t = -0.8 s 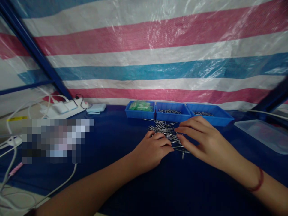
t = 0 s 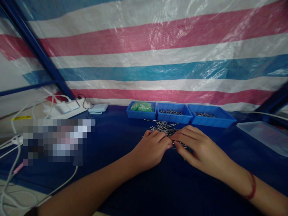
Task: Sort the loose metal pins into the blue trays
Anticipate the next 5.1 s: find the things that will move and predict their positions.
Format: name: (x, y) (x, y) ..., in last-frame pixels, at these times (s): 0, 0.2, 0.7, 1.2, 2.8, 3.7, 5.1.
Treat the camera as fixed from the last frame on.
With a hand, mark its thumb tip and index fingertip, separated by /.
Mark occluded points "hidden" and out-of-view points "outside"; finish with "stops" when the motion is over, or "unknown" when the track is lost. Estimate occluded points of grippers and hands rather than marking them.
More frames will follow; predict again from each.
left hand: (169, 146)/(169, 148) (168, 141)/(170, 144) (170, 140)/(171, 138) (172, 140)/(173, 142) (172, 146)/(176, 144) (167, 137)/(166, 138) (172, 139)/(174, 140)
right hand: (176, 144)/(171, 144) (175, 141)/(172, 143) (171, 139)/(171, 141) (172, 138)/(171, 136) (211, 112)/(211, 112) (175, 136)/(174, 144) (170, 144)/(167, 149)

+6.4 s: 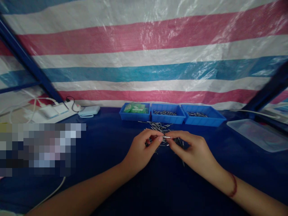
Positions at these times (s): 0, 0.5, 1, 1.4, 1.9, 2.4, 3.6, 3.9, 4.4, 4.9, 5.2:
small metal pin: (166, 137) (203, 108) hidden hidden hidden hidden hidden hidden hidden hidden hidden
small metal pin: hidden hidden hidden hidden hidden hidden (165, 138) (165, 137) (164, 137) (161, 136) (184, 111)
left hand: (161, 138)/(165, 137) (155, 135)/(155, 124) (179, 166)/(186, 161) (174, 162)/(177, 157) (165, 152)/(164, 135) (161, 144)/(161, 144) (164, 140)/(164, 142) (164, 140)/(165, 143) (164, 140)/(163, 141) (162, 138)/(160, 137) (158, 135)/(157, 129)
right hand: (170, 140)/(165, 137) (201, 111)/(201, 109) (180, 125)/(178, 121) (172, 137)/(170, 132) (165, 140)/(162, 135) (165, 141)/(163, 140) (167, 139)/(166, 139) (167, 140)/(165, 139) (167, 140)/(164, 138) (165, 141)/(163, 141) (187, 117)/(183, 120)

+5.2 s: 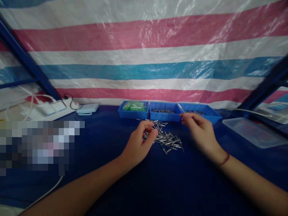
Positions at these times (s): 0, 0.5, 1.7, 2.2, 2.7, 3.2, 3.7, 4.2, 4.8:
small metal pin: hidden hidden (161, 138) (161, 139) (162, 138) (160, 136) (176, 118) (188, 113) hidden
left hand: (155, 131)/(155, 126) (149, 132)/(153, 131) (159, 137)/(160, 137) (160, 137)/(161, 140) (159, 136)/(160, 139) (158, 135)/(160, 137) (153, 131)/(156, 128) (150, 139)/(151, 137) (153, 138)/(153, 139)
right hand: (183, 115)/(180, 117) (183, 114)/(180, 122) (161, 142)/(162, 148) (162, 143)/(164, 151) (162, 143)/(164, 151) (163, 140)/(161, 142) (179, 120)/(179, 124) (186, 116)/(185, 112) (162, 142)/(158, 142)

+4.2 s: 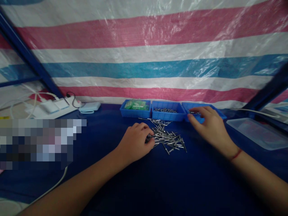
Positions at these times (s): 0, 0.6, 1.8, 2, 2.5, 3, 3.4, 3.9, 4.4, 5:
small metal pin: hidden hidden (164, 137) (163, 136) (162, 133) (194, 108) hidden hidden hidden hidden
left hand: (152, 138)/(153, 136) (156, 137)/(155, 139) (162, 136)/(162, 137) (162, 135)/(162, 137) (160, 134)/(162, 134) (157, 134)/(159, 126) (156, 139)/(159, 137) (158, 139)/(158, 140) (160, 135)/(161, 137) (163, 137)/(163, 137)
right hand: (189, 115)/(189, 111) (164, 142)/(160, 142) (164, 141)/(162, 146) (164, 140)/(162, 146) (167, 136)/(164, 136) (195, 110)/(193, 112) (191, 114)/(193, 114) (168, 137)/(164, 136) stops

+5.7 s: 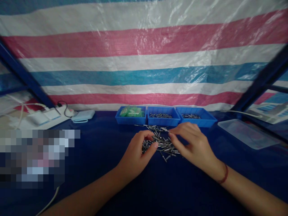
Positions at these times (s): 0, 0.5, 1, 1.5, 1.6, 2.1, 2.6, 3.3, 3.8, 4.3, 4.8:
small metal pin: (165, 130) (189, 116) hidden hidden hidden hidden hidden hidden hidden hidden hidden
small metal pin: hidden hidden hidden hidden hidden hidden (156, 140) (156, 141) (160, 139) (191, 112) hidden
left hand: (154, 143)/(154, 137) (149, 141)/(154, 139) (153, 150)/(151, 145) (149, 145)/(149, 146) (149, 144)/(150, 146) (148, 138)/(153, 138) (151, 138)/(154, 139) (152, 140)/(156, 140) (151, 139)/(155, 140) (153, 143)/(156, 136) (153, 152)/(155, 149)
right hand: (172, 135)/(169, 136) (193, 116)/(194, 117) (160, 134)/(161, 136) (155, 149)/(152, 149) (154, 151)/(152, 150) (157, 147)/(156, 150) (159, 145)/(157, 149) (158, 146)/(156, 150) (162, 143)/(158, 144) (192, 112)/(193, 112) (164, 140)/(162, 136)

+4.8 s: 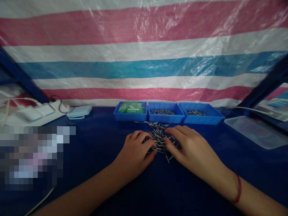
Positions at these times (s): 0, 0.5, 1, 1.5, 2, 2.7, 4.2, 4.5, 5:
small metal pin: hidden (158, 138) (163, 140) (161, 141) (155, 141) (192, 110) hidden hidden hidden
left hand: (155, 152)/(157, 149) (154, 138)/(155, 140) (159, 143)/(162, 146) (159, 144)/(161, 143) (157, 142)/(157, 141) (151, 145)/(157, 137) (154, 136)/(156, 136) stops
right hand: (167, 139)/(164, 134) (165, 143)/(161, 140) (166, 140)/(167, 142) (165, 144)/(164, 144) (163, 144)/(158, 147) (194, 111)/(194, 111) (160, 142)/(160, 152) (159, 142)/(159, 152) (160, 141)/(156, 143)

